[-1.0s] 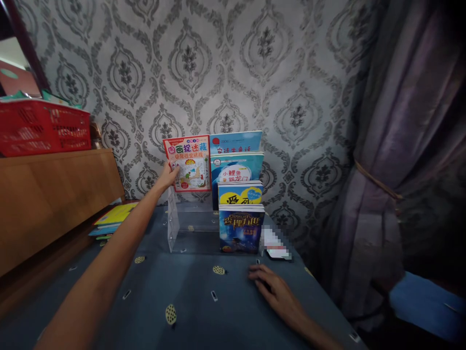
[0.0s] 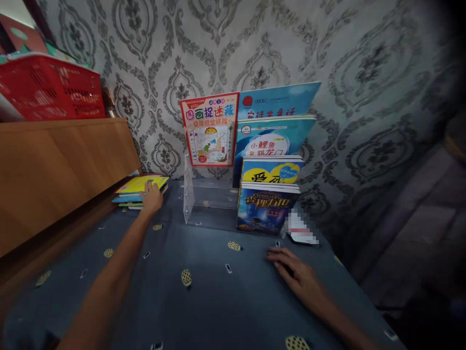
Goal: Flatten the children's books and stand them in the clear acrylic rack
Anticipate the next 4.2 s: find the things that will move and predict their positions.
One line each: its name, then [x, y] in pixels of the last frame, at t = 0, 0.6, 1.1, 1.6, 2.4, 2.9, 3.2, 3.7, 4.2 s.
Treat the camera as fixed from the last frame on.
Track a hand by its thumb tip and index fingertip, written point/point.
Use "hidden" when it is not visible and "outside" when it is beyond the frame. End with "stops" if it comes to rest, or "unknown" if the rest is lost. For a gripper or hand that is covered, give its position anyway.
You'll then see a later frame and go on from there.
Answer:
yellow arithmetic workbook: [143, 184] [144, 184] [141, 191] [141, 205] [140, 233] [146, 232] [148, 239] [169, 259] [230, 281]
left hand: [162, 193]/[160, 185] [152, 195]/[154, 191] [148, 209]/[151, 202] [147, 227]/[150, 218] [145, 246]/[147, 241] [135, 226]/[129, 222] [136, 233]/[132, 227] [153, 251]/[149, 241] [197, 271]/[191, 258]

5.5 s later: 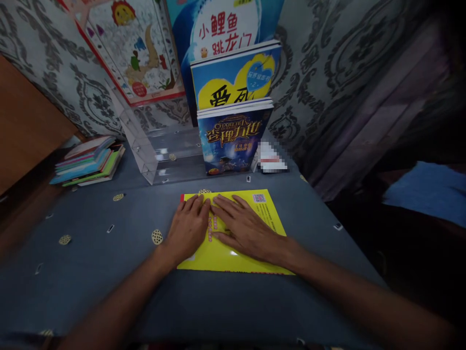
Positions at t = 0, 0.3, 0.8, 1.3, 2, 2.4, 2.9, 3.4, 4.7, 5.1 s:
yellow arithmetic workbook: [232, 228] [231, 229] [229, 229] [229, 230] [219, 221] [219, 221] [217, 220] [215, 215] stops
left hand: [203, 216]/[211, 202] [203, 215]/[208, 201] [205, 214]/[200, 200] [205, 214]/[201, 200] [197, 208]/[192, 196] [197, 208]/[192, 196] [211, 205]/[213, 194] [237, 208]/[237, 195] [254, 231]/[266, 224] [254, 231]/[266, 224]
right hand: [210, 233]/[205, 210] [211, 234]/[206, 209] [211, 234]/[206, 210] [236, 222]/[231, 203] [234, 208]/[229, 193] [244, 202]/[238, 190] [248, 198]/[240, 189] [252, 193]/[238, 188] [262, 183]/[246, 172] [262, 183]/[250, 170]

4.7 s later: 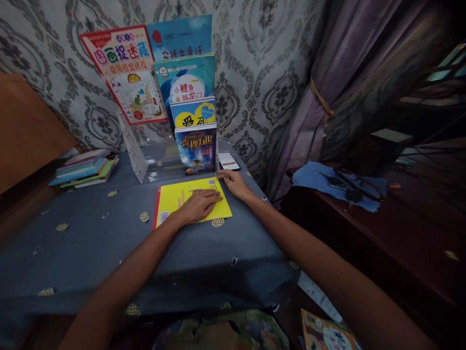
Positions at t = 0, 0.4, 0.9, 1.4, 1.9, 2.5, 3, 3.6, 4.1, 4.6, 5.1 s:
yellow arithmetic workbook: [191, 201] [192, 201] [192, 200] [192, 201] [193, 202] [195, 203] [194, 202] [196, 203] [195, 202] [199, 210] [194, 204]
left hand: [215, 203]/[223, 201] [215, 204]/[224, 201] [215, 203]/[224, 200] [216, 203]/[224, 201] [215, 203]/[222, 196] [217, 196]/[220, 190] [216, 192]/[215, 184] [208, 193]/[206, 185] [184, 214]/[182, 206] [165, 218]/[178, 209] [171, 200]/[183, 191]
right hand: [224, 178]/[214, 171] [224, 178]/[217, 170] [223, 180]/[215, 172] [225, 181]/[218, 172] [224, 184]/[215, 176] [224, 188]/[213, 178] [217, 188]/[211, 180] [216, 189]/[211, 184] [215, 187]/[211, 184] [227, 216]/[227, 214] [220, 218]/[216, 219]

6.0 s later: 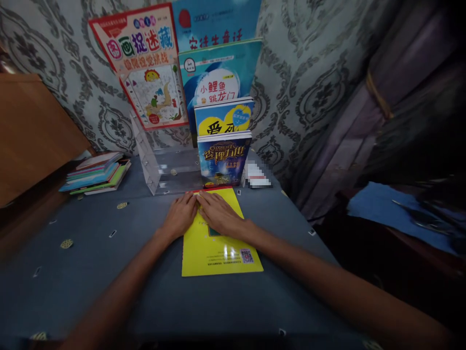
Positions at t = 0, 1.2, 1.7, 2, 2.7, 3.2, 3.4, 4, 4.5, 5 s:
yellow arithmetic workbook: [218, 227] [215, 229] [214, 229] [214, 229] [217, 226] [221, 228] [217, 229] [217, 227] [217, 227] [221, 243]
left hand: [196, 205]/[198, 198] [222, 205]/[226, 197] [228, 208]/[236, 202] [235, 217]/[241, 215] [247, 250]/[252, 244] [252, 277]/[259, 269] [248, 275]/[258, 269] [215, 292]/[227, 275] [186, 269]/[190, 248] [176, 290]/[195, 266]
right hand: [202, 210]/[195, 200] [235, 190]/[224, 187] [235, 192]/[225, 190] [236, 195]/[225, 193] [235, 196]/[225, 195] unknown

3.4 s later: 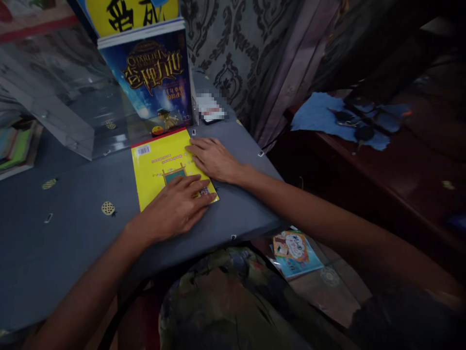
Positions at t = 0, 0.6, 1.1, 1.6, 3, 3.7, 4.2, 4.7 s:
yellow arithmetic workbook: [172, 176] [170, 174] [171, 174] [176, 187] [118, 138] [162, 182] [167, 181] [166, 182]
left hand: [205, 206]/[214, 199] [177, 230]/[187, 213] [147, 223]/[146, 203] [137, 243]/[145, 218] outside/[31, 140] [124, 159]/[124, 154] [126, 158]/[128, 154] [128, 158]/[133, 156]
right hand: [193, 157]/[186, 152] [208, 200]/[198, 180] [208, 200]/[198, 180] [215, 223]/[201, 190] [181, 143]/[179, 145] [180, 159]/[180, 155] [183, 152]/[180, 146] [168, 151]/[164, 148]

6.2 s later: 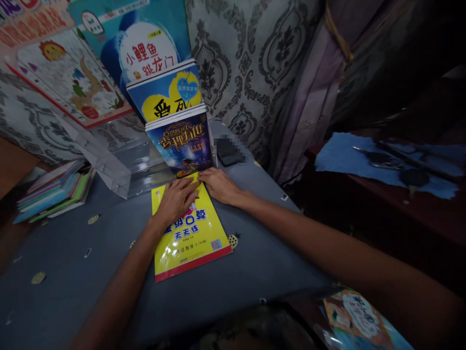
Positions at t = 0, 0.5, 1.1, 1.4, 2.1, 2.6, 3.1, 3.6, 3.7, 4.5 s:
yellow arithmetic workbook: [186, 223] [186, 222] [185, 221] [186, 220] [186, 219] [184, 222] [160, 238] [151, 240] stops
left hand: [196, 192]/[199, 183] [205, 208]/[210, 199] [211, 235]/[220, 229] [210, 247]/[223, 240] [200, 278]/[214, 260] [158, 295]/[170, 275] [150, 255]/[153, 248] [189, 225]/[187, 222] [191, 223]/[187, 222] [186, 220]/[186, 225]
right hand: [205, 182]/[195, 182] [207, 185]/[194, 182] [198, 193]/[195, 180] [199, 192]/[195, 180] [216, 252]/[204, 221] [218, 258]/[206, 225] outside/[165, 313] [192, 199]/[189, 208] [198, 186]/[191, 192] [204, 183]/[196, 186]

